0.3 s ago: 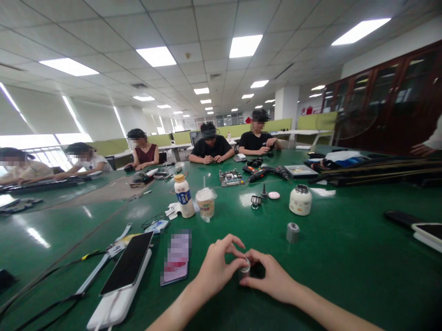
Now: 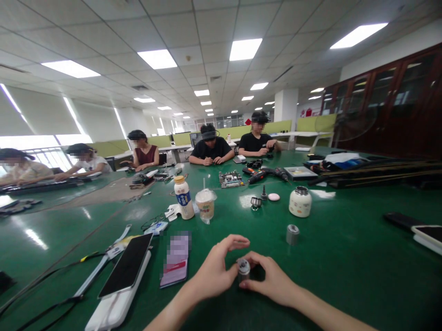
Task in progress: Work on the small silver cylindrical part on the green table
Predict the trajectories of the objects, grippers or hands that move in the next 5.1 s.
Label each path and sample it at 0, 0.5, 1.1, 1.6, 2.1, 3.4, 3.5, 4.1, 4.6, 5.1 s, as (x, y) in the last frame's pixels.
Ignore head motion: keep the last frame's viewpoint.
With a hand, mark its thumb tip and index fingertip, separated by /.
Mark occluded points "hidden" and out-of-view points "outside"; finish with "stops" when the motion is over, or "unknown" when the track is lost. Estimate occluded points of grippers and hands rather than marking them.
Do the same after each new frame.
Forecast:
left hand: (238, 266)/(248, 244) (240, 266)/(248, 245) (219, 249)/(223, 241) (238, 252)/(235, 246) (246, 266)/(247, 257) (242, 267)/(251, 248) (241, 266)/(251, 250) (221, 244)/(226, 236) (222, 252)/(226, 245) (246, 265)/(248, 258)

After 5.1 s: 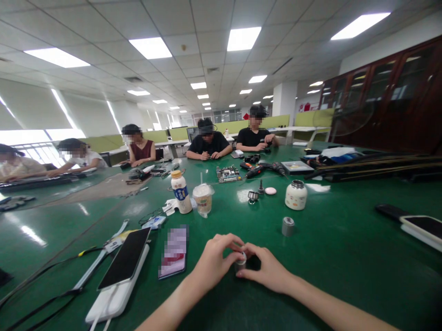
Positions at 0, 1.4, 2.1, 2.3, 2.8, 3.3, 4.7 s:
left hand: (242, 256)/(244, 249) (218, 245)/(222, 234) (242, 253)/(240, 239) (242, 256)/(241, 242) (241, 255)/(247, 241) (241, 254)/(242, 243) (242, 255)/(241, 253)

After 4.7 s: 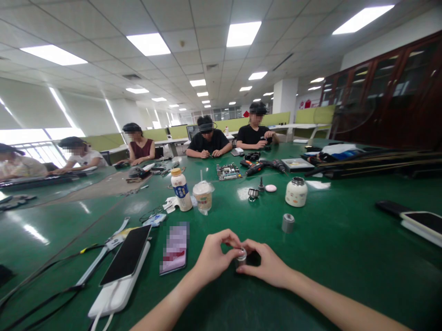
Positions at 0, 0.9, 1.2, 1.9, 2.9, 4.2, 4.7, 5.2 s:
left hand: (243, 251)/(242, 249) (246, 252)/(253, 242) (246, 254)/(249, 239) (221, 239)/(221, 231) (245, 253)/(241, 243) (243, 251)/(243, 239) (220, 236)/(219, 230) (238, 241)/(233, 233)

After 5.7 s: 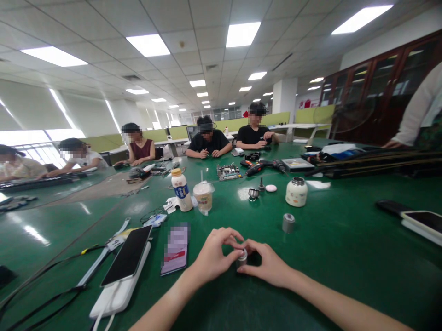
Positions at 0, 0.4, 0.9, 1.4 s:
left hand: (241, 253)/(243, 242) (240, 252)/(243, 240) (237, 240)/(236, 230) (224, 238)/(224, 231)

